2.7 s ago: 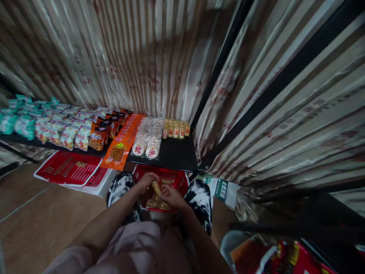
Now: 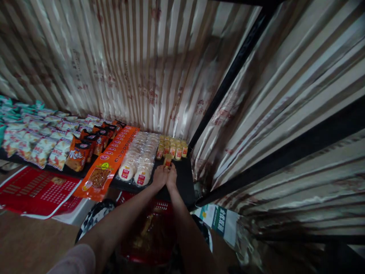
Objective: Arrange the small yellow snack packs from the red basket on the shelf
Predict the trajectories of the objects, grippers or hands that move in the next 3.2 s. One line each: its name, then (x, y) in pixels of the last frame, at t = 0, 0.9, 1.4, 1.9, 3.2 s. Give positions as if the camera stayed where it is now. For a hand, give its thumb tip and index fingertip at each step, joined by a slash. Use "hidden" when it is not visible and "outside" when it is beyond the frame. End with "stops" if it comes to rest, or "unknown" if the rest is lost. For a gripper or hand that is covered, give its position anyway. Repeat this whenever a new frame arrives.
left hand: (165, 168)/(167, 168) (165, 163)/(167, 162) (166, 164)/(168, 162) (166, 164)/(169, 163) (163, 194)/(166, 192)
right hand: (167, 169)/(170, 163) (166, 164)/(168, 157) (167, 165)/(167, 156) (168, 165)/(167, 156) (165, 191)/(160, 185)

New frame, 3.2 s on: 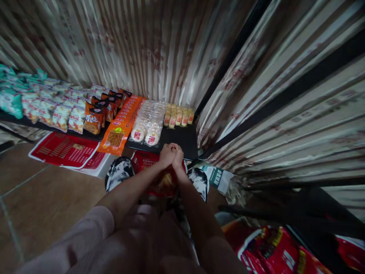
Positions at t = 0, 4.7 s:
left hand: (172, 151)/(175, 150) (163, 162)/(167, 163)
right hand: (173, 149)/(170, 145) (174, 166)/(175, 163)

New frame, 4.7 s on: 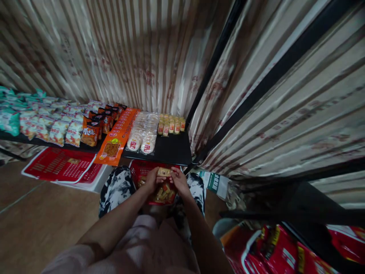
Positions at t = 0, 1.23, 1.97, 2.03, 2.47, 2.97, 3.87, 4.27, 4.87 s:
small yellow snack pack: (164, 173) (171, 154) (172, 147) (172, 147) (174, 148) (174, 145) (176, 133) (175, 130) (173, 129)
right hand: (170, 172)/(170, 169) (177, 154)/(176, 157) (176, 151)/(177, 152) (176, 151)/(177, 152) (178, 151)/(181, 147) (178, 146)/(178, 146) (174, 136)/(178, 134) (173, 133)/(177, 131) (173, 135)/(172, 133)

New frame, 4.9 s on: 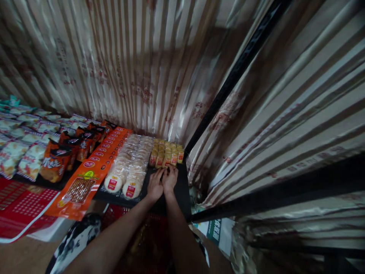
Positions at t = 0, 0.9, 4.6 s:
left hand: (160, 182)/(164, 170) (158, 188)/(164, 178) unknown
right hand: (167, 170)/(166, 165) (167, 178)/(163, 173) unknown

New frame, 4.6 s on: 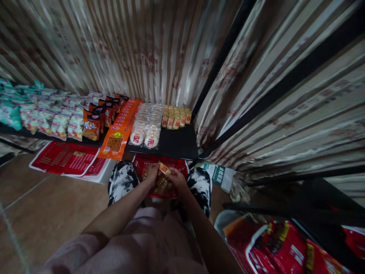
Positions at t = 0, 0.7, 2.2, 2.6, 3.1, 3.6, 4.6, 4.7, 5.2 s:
small yellow snack pack: hidden (168, 166) (184, 136) (185, 131) (186, 126) (184, 123) stops

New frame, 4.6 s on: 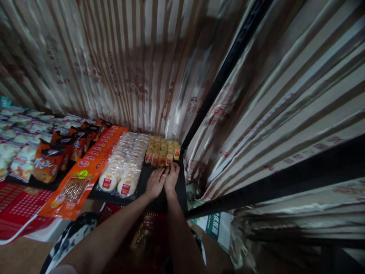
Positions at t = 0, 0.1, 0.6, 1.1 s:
left hand: (164, 175)/(165, 169) (164, 175)/(166, 170) (164, 176)/(166, 172) (157, 191)/(162, 188)
right hand: (170, 168)/(169, 161) (169, 169)/(169, 161) (171, 171)/(169, 164) (163, 188)/(159, 181)

